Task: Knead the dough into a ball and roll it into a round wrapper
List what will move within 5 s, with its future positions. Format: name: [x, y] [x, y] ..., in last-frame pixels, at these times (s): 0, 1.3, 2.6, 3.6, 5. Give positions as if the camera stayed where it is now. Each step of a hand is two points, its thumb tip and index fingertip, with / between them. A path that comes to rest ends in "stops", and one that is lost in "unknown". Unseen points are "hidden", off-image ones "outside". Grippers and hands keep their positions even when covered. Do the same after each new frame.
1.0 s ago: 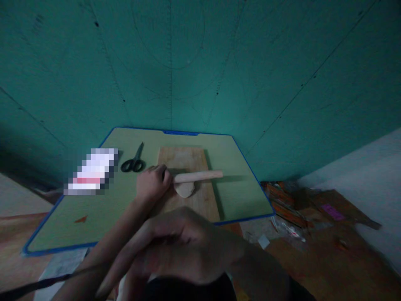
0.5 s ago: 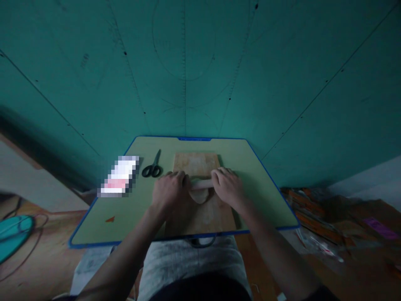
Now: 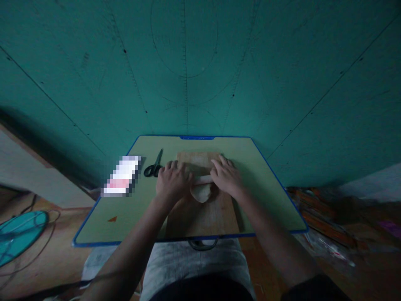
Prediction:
wooden rolling pin: [199, 181] [201, 203] [186, 201] [181, 187] [186, 188]
left hand: [190, 171]/[185, 168] [203, 246]/[213, 230] [182, 242]/[193, 225] [182, 204]/[183, 183] [189, 214]/[187, 188]
right hand: [213, 168]/[210, 161] [180, 170]/[176, 170] [175, 173]/[170, 171] [213, 181]/[206, 173] [197, 207]/[202, 184]

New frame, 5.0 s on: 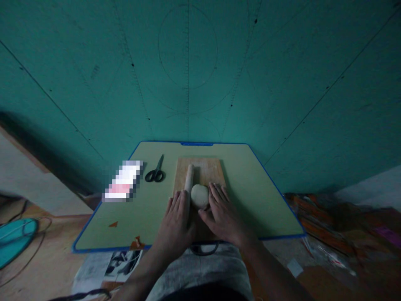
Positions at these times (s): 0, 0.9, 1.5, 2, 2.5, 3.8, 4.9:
wooden rolling pin: [187, 192] [163, 204] [193, 212] [199, 215] [199, 210] [202, 226] [207, 239]
left hand: [190, 218]/[188, 192] [145, 220]/[149, 218] [170, 221]/[178, 218] [190, 222]/[193, 216] [192, 215]/[190, 212] [193, 230]/[186, 224] [200, 206]/[198, 191]
right hand: [198, 211]/[203, 189] [226, 193]/[220, 178] [196, 187]/[187, 183] [197, 187]/[188, 187] [197, 188]/[190, 191] [199, 205]/[191, 190] [216, 209]/[211, 187]

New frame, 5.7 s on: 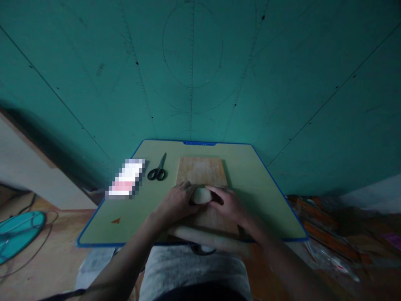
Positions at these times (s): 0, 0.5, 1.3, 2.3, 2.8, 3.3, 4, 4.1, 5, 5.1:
wooden rolling pin: [207, 240] [207, 240] [207, 240] [208, 244] [244, 230] [229, 207] [223, 207] [221, 208] [216, 210] [216, 210]
left hand: [198, 203]/[198, 191] [198, 205]/[198, 193] [201, 198]/[201, 184] [204, 199]/[200, 184] [199, 196]/[200, 187] [208, 206]/[202, 190] [209, 208]/[205, 190] [208, 207]/[205, 188] [207, 206]/[206, 184] [207, 205]/[207, 183]
right hand: [210, 201]/[203, 188] [205, 204]/[200, 192] [211, 196]/[206, 188] [210, 249]/[208, 218] [265, 256]/[256, 241] [230, 216]/[229, 198] [228, 219]/[223, 201] [228, 221]/[223, 201] [216, 217]/[218, 197] [215, 217]/[218, 196]

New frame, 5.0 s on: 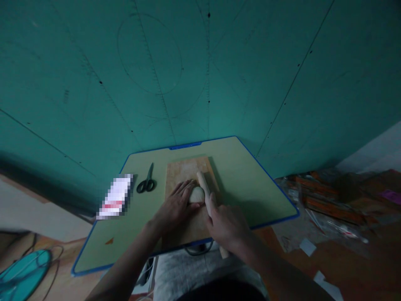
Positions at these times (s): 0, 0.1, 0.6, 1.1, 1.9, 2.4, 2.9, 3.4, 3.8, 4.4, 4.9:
lump of pale dough: [197, 196] [197, 196] [196, 196] [197, 197] [198, 196] [199, 195] [196, 194] [193, 191] [187, 188] [190, 190] [183, 184]
left hand: [200, 206]/[197, 185] [200, 205]/[198, 184] [205, 214]/[187, 187] [205, 209]/[193, 188] [206, 206]/[192, 183] [206, 204]/[194, 183] [199, 207]/[192, 182] [196, 199]/[191, 182] [187, 193]/[183, 182] [188, 192]/[184, 188] [185, 190]/[184, 175]
right hand: [210, 214]/[210, 194] [209, 215]/[210, 194] [208, 215]/[211, 194] [210, 218]/[210, 195] [201, 186]/[192, 184] [200, 193]/[190, 189] [200, 204]/[192, 182] [199, 198]/[192, 185] [198, 191]/[188, 183] [197, 194]/[194, 189] [190, 187]/[183, 176]

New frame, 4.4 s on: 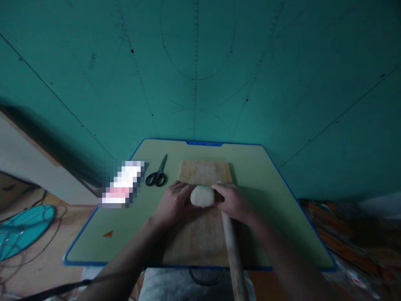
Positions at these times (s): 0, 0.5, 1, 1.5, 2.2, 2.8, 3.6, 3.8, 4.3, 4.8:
lump of pale dough: [202, 196] [197, 188] [208, 188] [208, 186] [211, 182] [211, 186] [214, 189] [215, 189] [221, 192] [214, 186]
left hand: [201, 199]/[197, 193] [198, 195]/[199, 178] [217, 196]/[216, 182] [210, 193]/[204, 179] [212, 195]/[206, 173] [215, 196]/[211, 172] [220, 202]/[211, 184] [220, 201]/[211, 185] [224, 210]/[214, 182] [207, 196]/[215, 175]
right hand: [209, 201]/[207, 196] [204, 194]/[199, 180] [211, 189]/[207, 182] [203, 175]/[200, 182] [215, 167]/[209, 180] [214, 170]/[210, 178] [214, 171]/[217, 182] [214, 172]/[218, 183] [217, 169]/[225, 181] [214, 169]/[212, 186]

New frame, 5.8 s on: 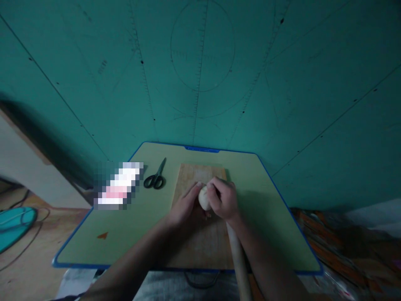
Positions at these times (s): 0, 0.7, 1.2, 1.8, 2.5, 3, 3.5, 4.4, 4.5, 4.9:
lump of pale dough: [206, 197] [204, 193] [207, 196] [205, 194] [203, 190] [199, 188] [206, 192] [201, 191] [201, 190] [202, 195]
left hand: [200, 182]/[209, 194] [208, 187]/[207, 189] [206, 186]/[211, 192] [201, 181]/[210, 199] [200, 180]/[205, 190] [201, 182]/[205, 192] [203, 184]/[209, 191] [209, 191]/[208, 189] [208, 189]/[207, 192] [205, 190]/[206, 190]
right hand: [208, 184]/[213, 196] [207, 181]/[207, 187] [205, 183]/[213, 193] [204, 182]/[204, 189] [194, 198]/[195, 170] [195, 190]/[189, 177] [194, 194]/[191, 176] [198, 199]/[189, 181] [198, 198]/[189, 181] [205, 201]/[192, 182]

